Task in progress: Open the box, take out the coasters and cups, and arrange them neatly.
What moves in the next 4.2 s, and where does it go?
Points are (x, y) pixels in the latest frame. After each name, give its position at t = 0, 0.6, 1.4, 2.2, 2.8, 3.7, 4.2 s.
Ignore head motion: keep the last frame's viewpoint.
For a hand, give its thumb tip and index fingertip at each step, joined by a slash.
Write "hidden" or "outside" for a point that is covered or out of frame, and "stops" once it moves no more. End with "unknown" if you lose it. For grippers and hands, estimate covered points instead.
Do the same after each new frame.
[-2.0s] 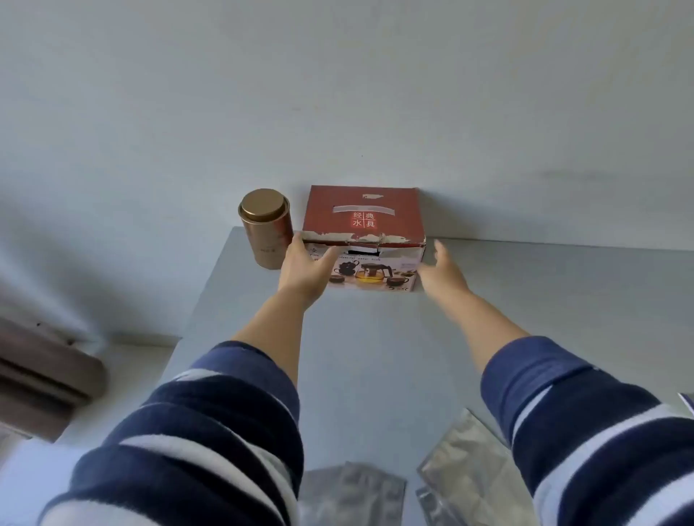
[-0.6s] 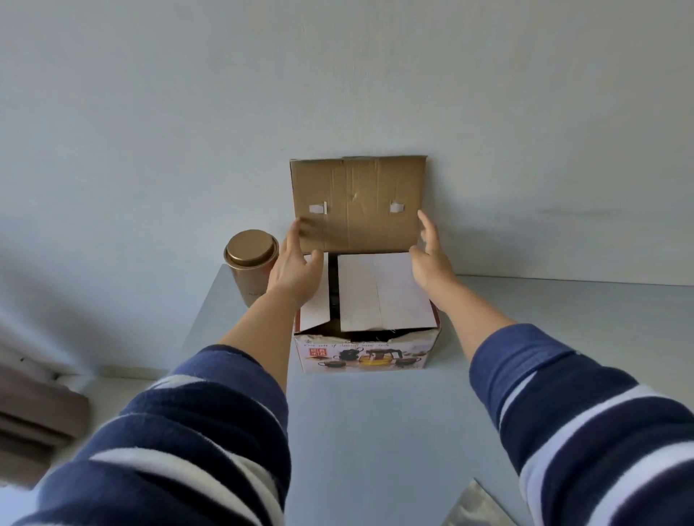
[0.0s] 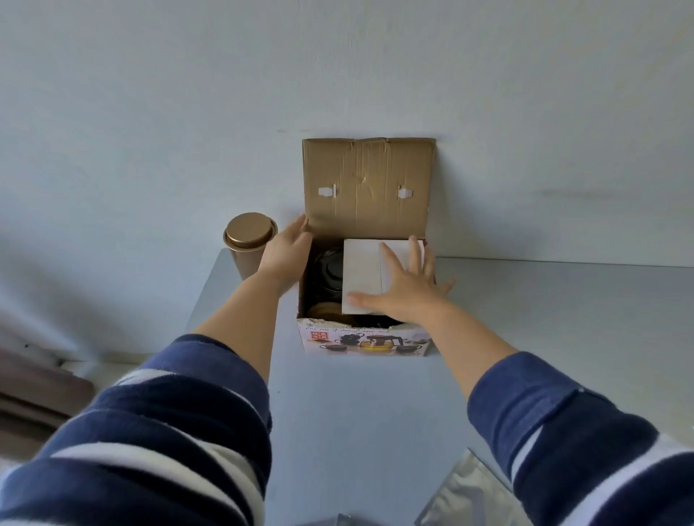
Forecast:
round wooden coaster: hidden (325, 316) (325, 316) (321, 319) (348, 260) (595, 286) (573, 279)
round wooden coaster: hidden (327, 311) (327, 311) (325, 314) (349, 252) (595, 278) (575, 272)
round wooden coaster: hidden (390, 274) (390, 274) (382, 267) (438, 263) (639, 289) (617, 278)
round wooden coaster: hidden (390, 266) (390, 266) (381, 262) (438, 252) (641, 283) (621, 273)
left hand: (304, 231)/(305, 211) (298, 292)/(303, 299) (308, 292)/(307, 283) (312, 303)/(319, 298) (348, 241)/(347, 226) (561, 309)/(579, 298) (564, 298)/(560, 282)
right hand: (347, 298)/(381, 242) (471, 272)/(477, 258) (416, 264)/(413, 256) (366, 287)/(384, 256) (417, 274)/(430, 236) (624, 300)/(633, 278) (601, 291)/(612, 267)

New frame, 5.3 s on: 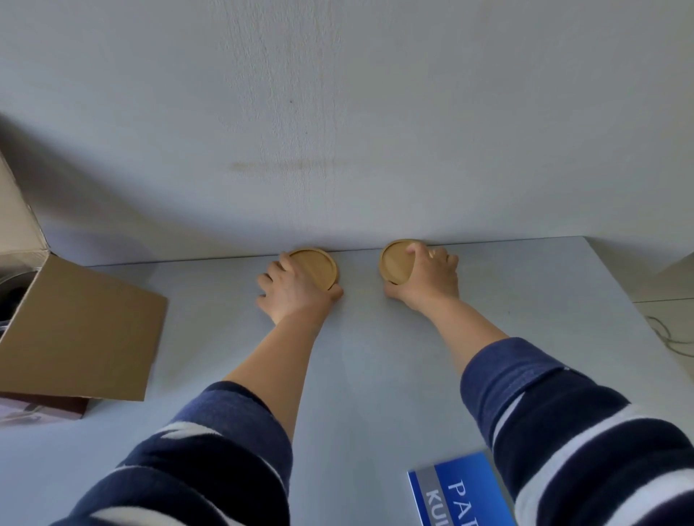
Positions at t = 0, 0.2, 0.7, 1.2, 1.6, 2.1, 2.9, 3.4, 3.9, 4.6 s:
round wooden coaster: (311, 268) (311, 267) (316, 343) (317, 352) (307, 346) stops
round wooden coaster: (403, 260) (404, 261) (426, 337) (428, 343) (420, 342) stops
glass cup with black handle: outside outside outside outside outside outside outside outside (103, 238) (302, 257)
glass cup with black handle: (13, 295) (13, 295) (13, 295) (13, 295) (13, 295) (13, 295) outside outside (265, 223) (411, 249)
left hand: (338, 288)/(284, 259) (337, 284)/(284, 257) (350, 357)/(281, 319) (356, 369)/(283, 322) (180, 316)/(146, 289) outside outside outside (133, 264)/(92, 209) (316, 273)/(287, 237)
right hand: (385, 285)/(409, 252) (384, 283)/(407, 250) (400, 362)/(426, 326) (404, 365)/(428, 330) (309, 337)/(337, 302) outside (20, 321)/outside outside/(3, 183) (241, 260)/(286, 198) (398, 273)/(422, 234)

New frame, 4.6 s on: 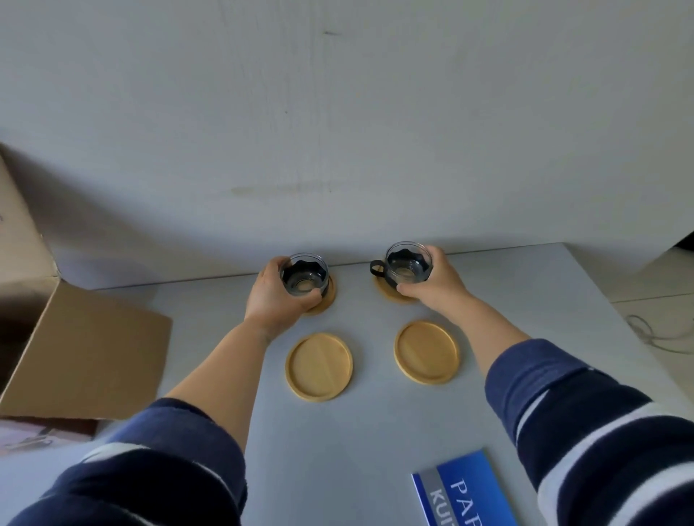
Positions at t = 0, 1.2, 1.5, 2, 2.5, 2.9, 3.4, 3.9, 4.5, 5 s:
glass cup with black handle: hidden (17, 393) (17, 393) (49, 386) (59, 381) (53, 375) outside (195, 298) (322, 357) (324, 355)
glass cup with black handle: (58, 339) (58, 339) (58, 339) (66, 341) (46, 335) outside (75, 251) (304, 264) (436, 335) (430, 344)
left hand: (319, 291)/(289, 258) outside outside (5, 389)/(10, 376) (42, 384)/(36, 370) (49, 383)/(37, 365) (3, 341)/outside (206, 326)/(174, 265) (331, 383)/(306, 335) (332, 382)/(306, 330)
right hand: (396, 288)/(416, 250) (60, 313)/(49, 295) (21, 339)/(10, 321) (55, 335)/(51, 308) (53, 332)/(19, 295) (42, 316)/outside (78, 298)/(92, 211) (289, 301)/(320, 224) (429, 363)/(439, 303) (428, 379)/(439, 300)

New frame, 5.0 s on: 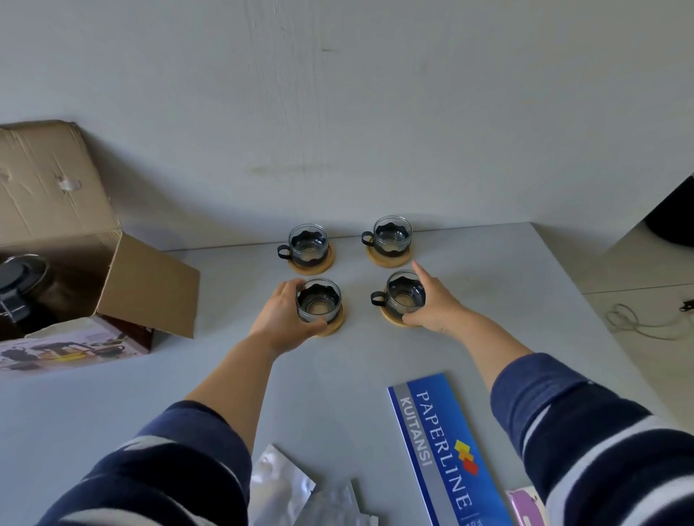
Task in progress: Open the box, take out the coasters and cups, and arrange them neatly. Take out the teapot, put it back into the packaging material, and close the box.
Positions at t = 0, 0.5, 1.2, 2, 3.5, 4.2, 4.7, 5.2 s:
red cardboard tea set box: (71, 298) (71, 298) (71, 298) (71, 298) (44, 302) (15, 314) outside (30, 294)
glass teapot with black lid: (22, 286) (22, 286) (22, 286) (4, 246) (217, 250) stops
left hand: (324, 319)/(305, 282) (247, 286)/(225, 251) outside outside outside outside outside outside
right hand: (401, 320)/(413, 261) (365, 281)/(350, 248) (17, 300)/(31, 287) (0, 228)/(15, 253) (154, 323)/(176, 335) (109, 343)/(99, 339) (16, 309)/(15, 292) (65, 199)/(118, 174)

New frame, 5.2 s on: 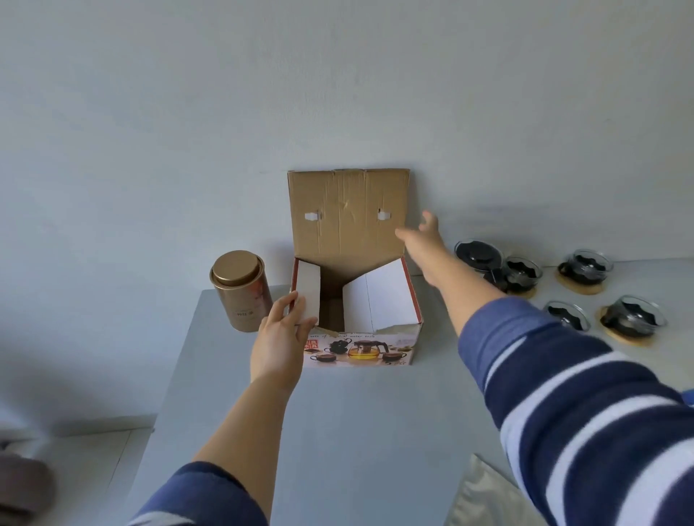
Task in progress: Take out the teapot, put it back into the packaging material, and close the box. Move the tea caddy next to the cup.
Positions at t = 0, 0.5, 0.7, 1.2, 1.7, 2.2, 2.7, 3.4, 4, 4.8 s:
red cardboard tea set box: (356, 309) (352, 292) (351, 295) (346, 295) (347, 293) (343, 288) stops
gold tea caddy: (242, 290) (242, 290) (242, 290) (242, 290) (242, 290) (242, 290) (236, 289) (218, 257) (593, 267) outside
left hand: (308, 315)/(303, 295) (313, 300)/(297, 280) (307, 307)/(279, 280) (293, 303)/(283, 280) (291, 306)/(284, 286) (273, 319)/(263, 305) (253, 415)/(217, 360) (254, 410)/(230, 367) (537, 400)/(525, 376) (638, 426)/(599, 364)
right hand: (399, 230)/(423, 211) (384, 253)/(411, 219) (397, 271)/(414, 246) (407, 292)/(403, 273) (394, 302)/(399, 282) (383, 289)/(381, 266) (213, 330)/(266, 281) (185, 267)/(244, 230) (577, 266)/(621, 242) (686, 280)/outside

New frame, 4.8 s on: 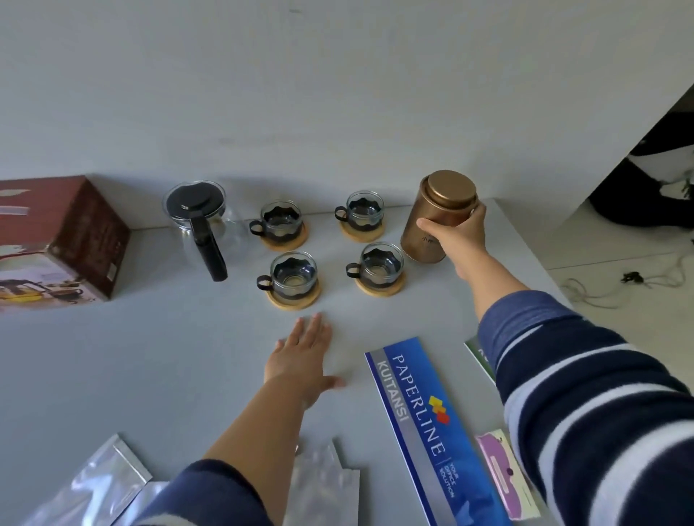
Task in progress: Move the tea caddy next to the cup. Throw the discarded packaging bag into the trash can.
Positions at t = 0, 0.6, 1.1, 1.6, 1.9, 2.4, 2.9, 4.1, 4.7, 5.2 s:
bunch of silver foil bags: (293, 488) (293, 488) (293, 488) (151, 491) (128, 500) (86, 517) outside (303, 516) outside outside
left hand: (339, 377)/(327, 315) (340, 379)/(327, 318) (188, 449)/(177, 393) outside/(39, 515) outside/(30, 517) outside outside outside outside outside
right hand: (414, 220)/(463, 197) (419, 260)/(480, 228) (315, 445)/(357, 395) outside/(266, 472) outside/(210, 462) outside outside outside outside outside

